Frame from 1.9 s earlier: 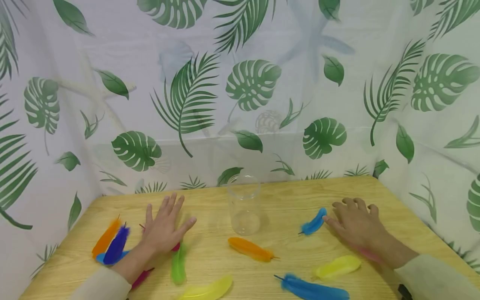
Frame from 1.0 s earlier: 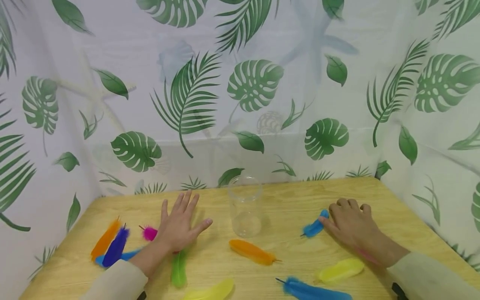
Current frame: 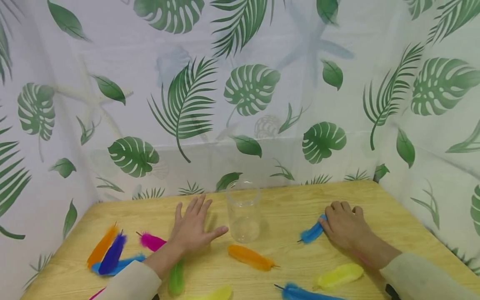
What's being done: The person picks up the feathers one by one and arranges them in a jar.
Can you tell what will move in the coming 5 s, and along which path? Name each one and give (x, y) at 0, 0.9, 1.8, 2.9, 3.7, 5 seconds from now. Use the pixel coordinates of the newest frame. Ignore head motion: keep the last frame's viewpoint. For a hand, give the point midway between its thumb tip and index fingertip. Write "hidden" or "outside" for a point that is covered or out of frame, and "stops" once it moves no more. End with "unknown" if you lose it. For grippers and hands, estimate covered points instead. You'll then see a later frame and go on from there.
small light blue feather: (313, 232) (310, 235) (308, 238) (307, 236) (306, 238) (285, 217)
left hand: (228, 207) (240, 210) (249, 213) stops
right hand: (324, 211) (320, 211) (315, 214) (309, 208) (312, 210) (296, 193)

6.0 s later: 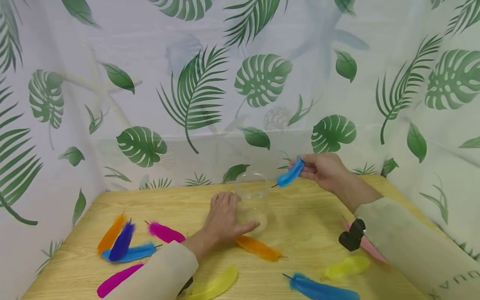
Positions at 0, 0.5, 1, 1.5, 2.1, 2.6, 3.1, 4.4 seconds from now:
small light blue feather: (291, 174) (278, 169) (271, 169) (255, 213) stops
right hand: (301, 157) (291, 151) (284, 150) (286, 149) (296, 155) (309, 160) (316, 164) (335, 175)

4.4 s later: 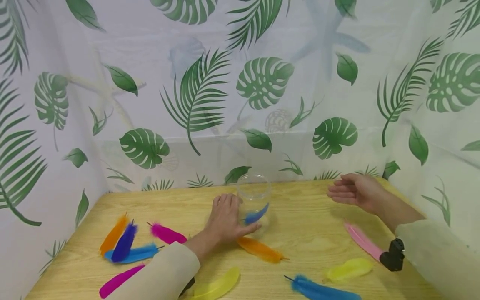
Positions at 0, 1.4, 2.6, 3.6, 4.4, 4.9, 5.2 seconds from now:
light pink feather: (368, 244) (368, 244) (368, 244) (358, 240) (350, 230) (341, 219) (333, 214)
right hand: (336, 177) (355, 207) (355, 221) (343, 213) (344, 211) (337, 209) (336, 205)

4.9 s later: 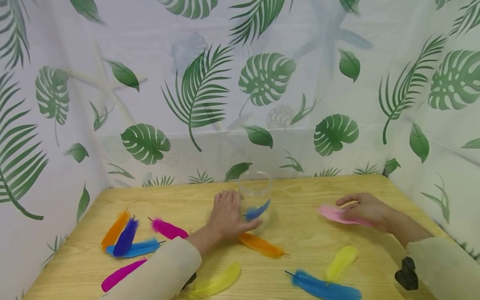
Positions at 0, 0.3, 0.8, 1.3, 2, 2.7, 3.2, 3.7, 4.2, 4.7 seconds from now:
light pink feather: (341, 216) (334, 211) (334, 207) (333, 204) (320, 205) (309, 202) (303, 202) (300, 196) (299, 189) (301, 175)
right hand: (337, 206) (336, 202) (337, 198) (335, 192) (326, 195) (321, 194) (317, 194) (313, 190) (311, 181) (315, 168)

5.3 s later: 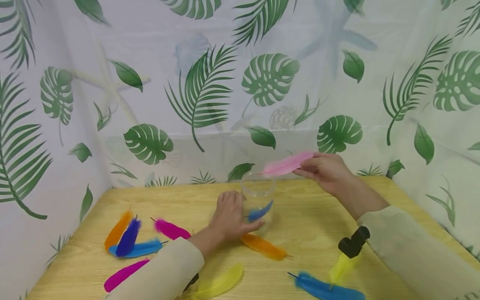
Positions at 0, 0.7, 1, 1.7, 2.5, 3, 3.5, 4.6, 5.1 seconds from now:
light pink feather: (287, 165) (269, 179) (264, 203) stops
orange feather: (265, 247) (265, 247) (265, 247) (265, 247) (265, 247) (265, 247) (265, 247) (273, 248) (289, 251)
right hand: (304, 158) (298, 157) (299, 161) (293, 186) (288, 211) (286, 223) (284, 236) (299, 240) (309, 237)

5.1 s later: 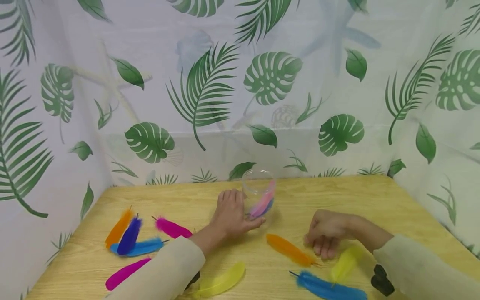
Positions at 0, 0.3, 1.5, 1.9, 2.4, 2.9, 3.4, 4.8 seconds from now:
orange feather: (291, 250) (291, 250) (291, 250) (291, 253) (294, 249) (296, 248) (297, 243) (290, 229)
right hand: (310, 235) (300, 224) (285, 226) (285, 230) (289, 227) (291, 225) (291, 219) (290, 206)

